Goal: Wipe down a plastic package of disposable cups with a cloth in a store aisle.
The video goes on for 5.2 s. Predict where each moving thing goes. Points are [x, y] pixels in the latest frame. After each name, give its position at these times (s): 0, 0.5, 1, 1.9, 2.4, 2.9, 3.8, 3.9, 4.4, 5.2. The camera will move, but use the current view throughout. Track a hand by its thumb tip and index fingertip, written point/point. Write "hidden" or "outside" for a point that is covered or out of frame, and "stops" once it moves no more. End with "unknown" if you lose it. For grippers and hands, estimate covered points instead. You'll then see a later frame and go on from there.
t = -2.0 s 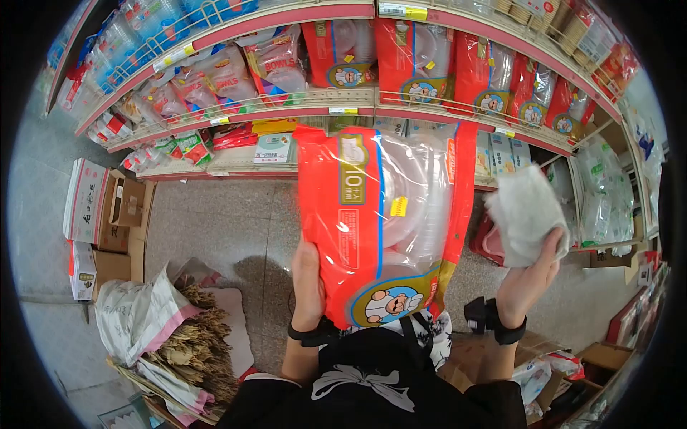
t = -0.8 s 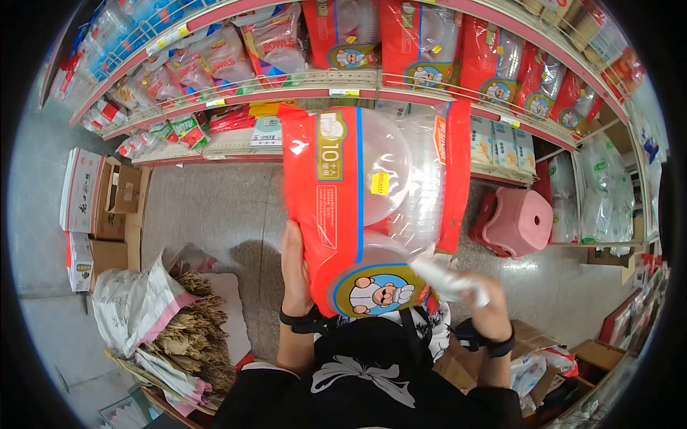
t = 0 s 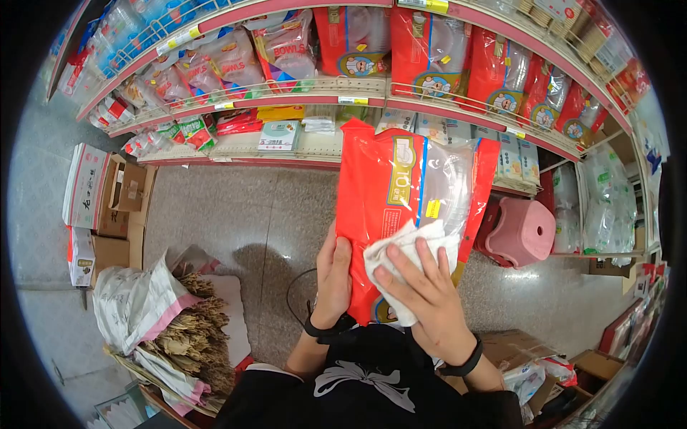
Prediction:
red plastic package of disposable tableware: [410, 217] [385, 211] [406, 221] [392, 217] [408, 221] [392, 207] [377, 209] [377, 207] [364, 212] [384, 225]
white cloth: [409, 266] [452, 264] [387, 234] [476, 250] [418, 247] [393, 292] [421, 241] [417, 254] [495, 205] [476, 161]
left hand: [341, 238]/[349, 213] [333, 234]/[336, 208] [344, 244]/[355, 220] [321, 233]/[348, 220] [336, 245]/[361, 227] [308, 221]/[340, 209] [295, 222]/[327, 207] [294, 223]/[324, 207] [283, 232]/[313, 215] [295, 243]/[325, 226]
right hand: [417, 302]/[378, 271] [469, 280]/[457, 264] [404, 284]/[362, 238] [504, 263]/[493, 256] [413, 290]/[387, 251] [401, 324]/[370, 304] [425, 287]/[397, 251] [423, 299]/[391, 269] [511, 218]/[496, 197] [480, 194]/[485, 144]

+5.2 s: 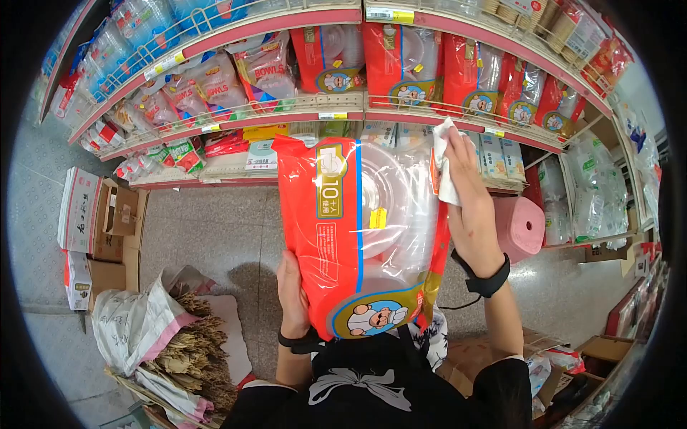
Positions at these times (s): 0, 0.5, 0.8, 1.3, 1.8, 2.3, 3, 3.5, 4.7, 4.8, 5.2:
red plastic package of disposable tableware: [364, 231] [339, 220] [333, 216] [334, 219] [365, 238] [362, 223] [373, 228] [374, 225] [387, 234] [389, 234] [380, 228]
white cloth: [445, 161] [421, 230] [410, 271] [416, 288] [449, 176] [403, 260] [453, 177] [374, 271] [370, 284] [374, 290] [377, 315]
left hand: [280, 252]/[309, 236] [263, 245]/[289, 230] [255, 242]/[280, 226] [257, 243]/[281, 225] [286, 253]/[316, 239] [282, 244]/[310, 229] [309, 249]/[331, 232] [306, 244]/[330, 233] [336, 257]/[346, 236] [333, 256]/[345, 239] [327, 251]/[340, 232]
right hand: [453, 192]/[451, 144] [426, 254]/[420, 221] [415, 295]/[407, 264] [418, 311]/[411, 287] [447, 204]/[452, 157] [393, 303]/[372, 272] [455, 212]/[445, 172] [372, 319]/[348, 285] [378, 321]/[348, 296] [379, 326]/[351, 305] [387, 339]/[378, 332]

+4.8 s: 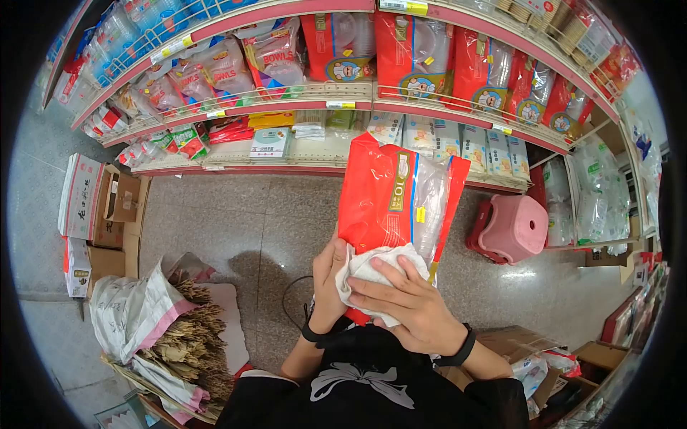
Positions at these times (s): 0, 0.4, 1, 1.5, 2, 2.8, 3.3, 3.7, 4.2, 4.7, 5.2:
red plastic package of disposable tableware: [397, 223] [388, 216] [391, 222] [365, 204] [379, 215] [350, 202] [377, 226] [366, 226] [341, 213] stops
white cloth: [381, 280] [383, 306] [409, 219] [377, 283] [502, 180] [377, 297] [465, 169] [455, 190] [434, 249] [430, 280] [483, 232]
left hand: [340, 244]/[352, 227] [334, 238]/[347, 220] [320, 234]/[346, 226] [293, 220]/[318, 209] [295, 226]/[324, 219] [270, 219]/[298, 205] [297, 235]/[323, 225] [284, 240]/[312, 227] [260, 239]/[282, 222] [261, 233]/[285, 218] [260, 232]/[286, 216]
right hand: [385, 318]/[357, 294] [393, 331]/[383, 323] [403, 268]/[386, 225] [378, 318]/[359, 293] [505, 214]/[494, 182] [393, 322]/[372, 308] [490, 198]/[484, 176] [461, 227]/[450, 182] [437, 279]/[421, 247] [430, 304]/[413, 283] [502, 257]/[492, 244]

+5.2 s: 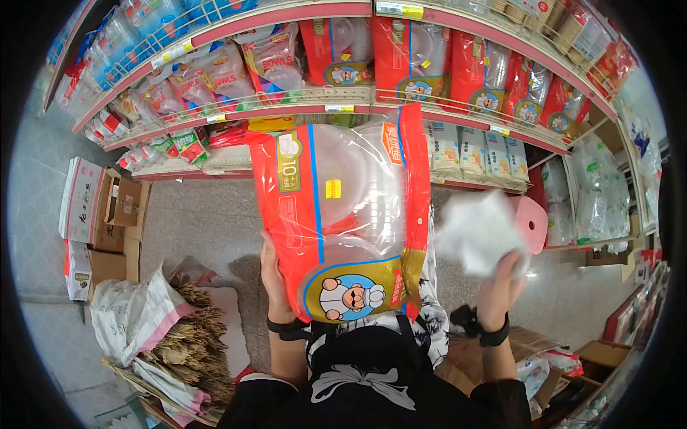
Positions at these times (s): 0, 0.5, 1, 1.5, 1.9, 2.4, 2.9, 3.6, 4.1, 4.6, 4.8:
red plastic package of disposable tableware: [343, 214] [337, 208] [336, 200] [343, 202] [381, 211] [372, 212] [371, 206] [372, 215] [350, 207] [366, 201] [384, 196]
white cloth: [480, 232] [402, 207] [405, 260] [473, 211] [335, 191] [354, 269] [366, 305] [374, 233] [378, 297] [396, 276] [423, 281]
left hand: [260, 234]/[286, 218] [268, 232]/[296, 217] [265, 226]/[292, 213] [279, 226]/[301, 209] [323, 236]/[339, 217] [315, 232]/[336, 228] [314, 229]/[337, 219] [299, 227]/[329, 214] [276, 222]/[306, 208] [321, 232]/[328, 206] [350, 263]/[336, 220]
right hand: [500, 256]/[490, 243] [418, 248]/[395, 206] [424, 289]/[397, 266] [490, 230]/[478, 218] [379, 234]/[331, 191] [379, 303]/[342, 285] [400, 320]/[375, 305] [404, 281]/[354, 248] [413, 305]/[386, 290] [358, 317]/[389, 259] [380, 291]/[403, 275]

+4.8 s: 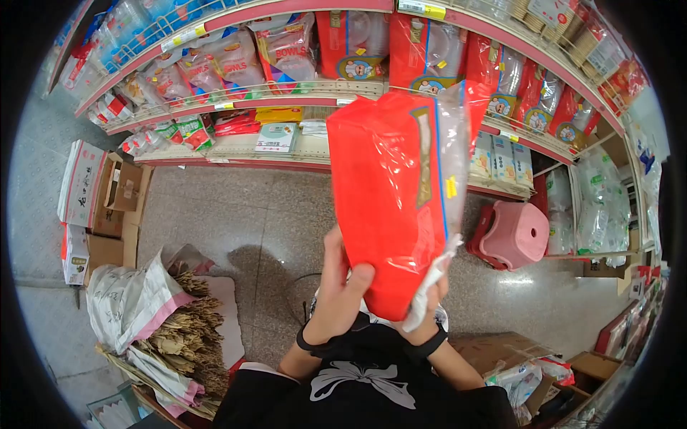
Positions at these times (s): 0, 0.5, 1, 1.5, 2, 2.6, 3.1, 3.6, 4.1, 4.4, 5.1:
red plastic package of disposable tableware: [399, 195] [416, 197] [416, 193] [383, 202] [376, 252] [379, 236] [380, 218] [390, 225] [355, 196] [368, 189] [408, 195]
white cloth: [432, 283] [468, 250] [484, 234] [501, 215] [517, 195] [393, 207] [415, 309] [441, 152] [466, 217] [466, 190] [489, 206]
left hand: [365, 263]/[350, 218] [389, 273]/[385, 222] [374, 239]/[337, 192] [308, 229]/[343, 212] [305, 233]/[350, 219] [333, 214]/[381, 206] [327, 206]/[364, 198] [322, 208]/[356, 198] [338, 217]/[321, 195] [370, 228]/[336, 189] [375, 230]/[335, 172]
right hand: [387, 290]/[413, 276] [416, 273]/[432, 245] [471, 260]/[459, 234] [417, 317]/[422, 270] [512, 225]/[514, 201] [409, 263]/[387, 226] [451, 327]/[422, 328] [463, 189]/[439, 167] [485, 224]/[469, 219] [483, 193]/[471, 185] [448, 222]/[459, 193]

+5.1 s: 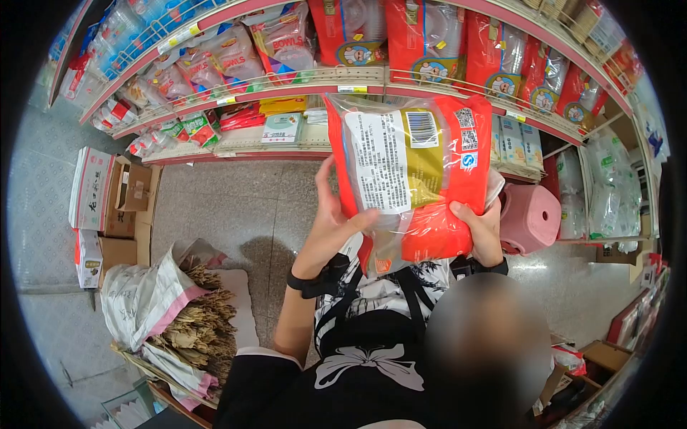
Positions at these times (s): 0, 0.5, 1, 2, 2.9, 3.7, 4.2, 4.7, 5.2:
red plastic package of disposable tableware: [409, 177] [431, 148] [423, 140] [349, 92] [363, 99] [374, 176] [372, 175] [363, 169] [377, 178]
white cloth: [495, 187] [503, 183] [508, 163] [372, 260] [380, 272] [478, 121] [439, 230] [487, 227] [453, 121]
left hand: [375, 214]/[334, 156] [360, 232]/[348, 176] [365, 218]/[354, 154] [363, 159]/[343, 128] [370, 184]/[347, 151] [350, 259]/[347, 211] [335, 248]/[339, 207] [331, 242]/[335, 206] [359, 253]/[349, 208]
right hand: [452, 204]/[464, 173] [476, 176]/[473, 162] [466, 168]/[474, 144] [351, 275]/[358, 245] [359, 282]/[366, 258] [483, 177]/[473, 109] [446, 266]/[425, 242] [525, 228]/[499, 221] [462, 180]/[442, 113]

